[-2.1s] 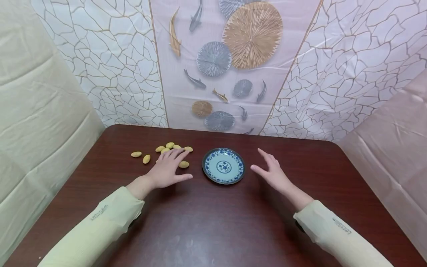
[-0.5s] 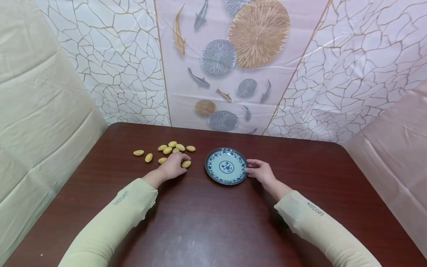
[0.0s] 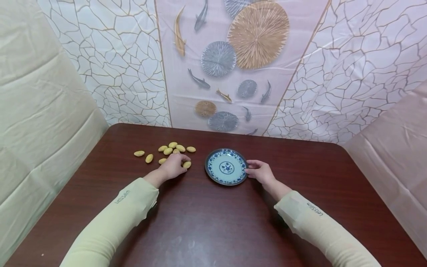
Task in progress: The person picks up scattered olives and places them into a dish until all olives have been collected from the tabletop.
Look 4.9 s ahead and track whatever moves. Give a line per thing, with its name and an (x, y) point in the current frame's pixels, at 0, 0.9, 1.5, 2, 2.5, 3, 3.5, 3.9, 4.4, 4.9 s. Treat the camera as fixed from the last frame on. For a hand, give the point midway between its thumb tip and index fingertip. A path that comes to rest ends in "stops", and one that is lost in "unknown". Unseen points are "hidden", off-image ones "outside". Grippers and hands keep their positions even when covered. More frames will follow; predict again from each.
yellow olive: (187, 165) (197, 155) (236, 175) stops
yellow olive: (162, 161) (162, 161) (162, 161) (162, 161) (162, 161) (162, 161) (168, 163) (170, 162) (179, 157) (200, 158)
left hand: (193, 164) (203, 154) (209, 148) (197, 143) (174, 144) (172, 153) (175, 162) (177, 160) (185, 155) (206, 157)

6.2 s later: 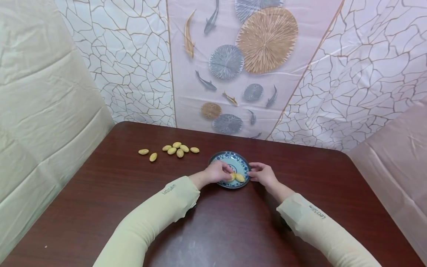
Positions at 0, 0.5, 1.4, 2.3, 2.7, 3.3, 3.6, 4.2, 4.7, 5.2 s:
yellow olive: (153, 156) (153, 156) (153, 156) (155, 157) (156, 157) (163, 154) (168, 155) (180, 153) (196, 154) (212, 161)
left hand: (237, 176) (229, 160) (171, 141) (161, 155) (162, 156) (168, 152) (173, 153) (183, 152) (199, 153) (216, 160)

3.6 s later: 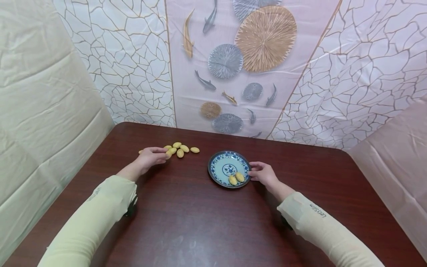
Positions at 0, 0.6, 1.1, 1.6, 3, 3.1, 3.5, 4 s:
yellow olive: (168, 155) (180, 152) (196, 154) (212, 161) (228, 176) stops
left hand: (173, 153) (183, 152) (199, 153) (216, 160) (231, 170) (231, 167) (212, 147) (173, 137)

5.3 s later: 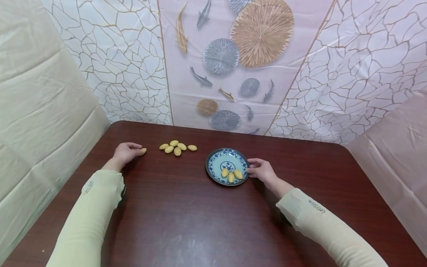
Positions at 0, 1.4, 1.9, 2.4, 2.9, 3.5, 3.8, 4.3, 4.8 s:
yellow olive: (143, 151) (163, 143) (179, 145) (199, 150) (213, 155) (221, 164) (222, 167) stops
left hand: (149, 150) (167, 143) (183, 145) (203, 149) (217, 155) (224, 164) (226, 166) (225, 164) (209, 146)

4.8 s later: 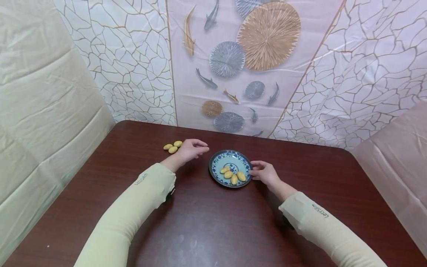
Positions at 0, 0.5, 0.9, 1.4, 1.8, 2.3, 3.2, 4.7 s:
yellow olive: (167, 147) (167, 147) (167, 147) (167, 147) (169, 146) (168, 146) (173, 137) (220, 154)
left hand: (212, 147) (185, 137) (173, 138) (172, 140) (174, 145) (174, 145) (178, 137) (224, 154)

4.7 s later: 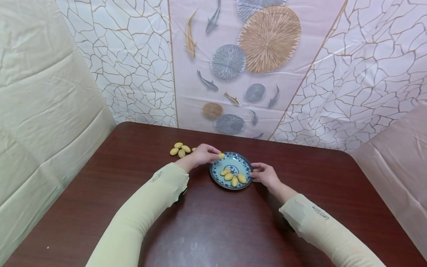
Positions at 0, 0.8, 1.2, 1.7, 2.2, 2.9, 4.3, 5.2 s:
yellow olive: (221, 156) (229, 165) (228, 168) stops
yellow olive: (174, 151) (174, 151) (174, 151) (174, 151) (174, 151) (174, 151) (175, 150) (181, 141)
left hand: (225, 155) (232, 165) (231, 166) (231, 165) (219, 145) (186, 137) (180, 149) (186, 140)

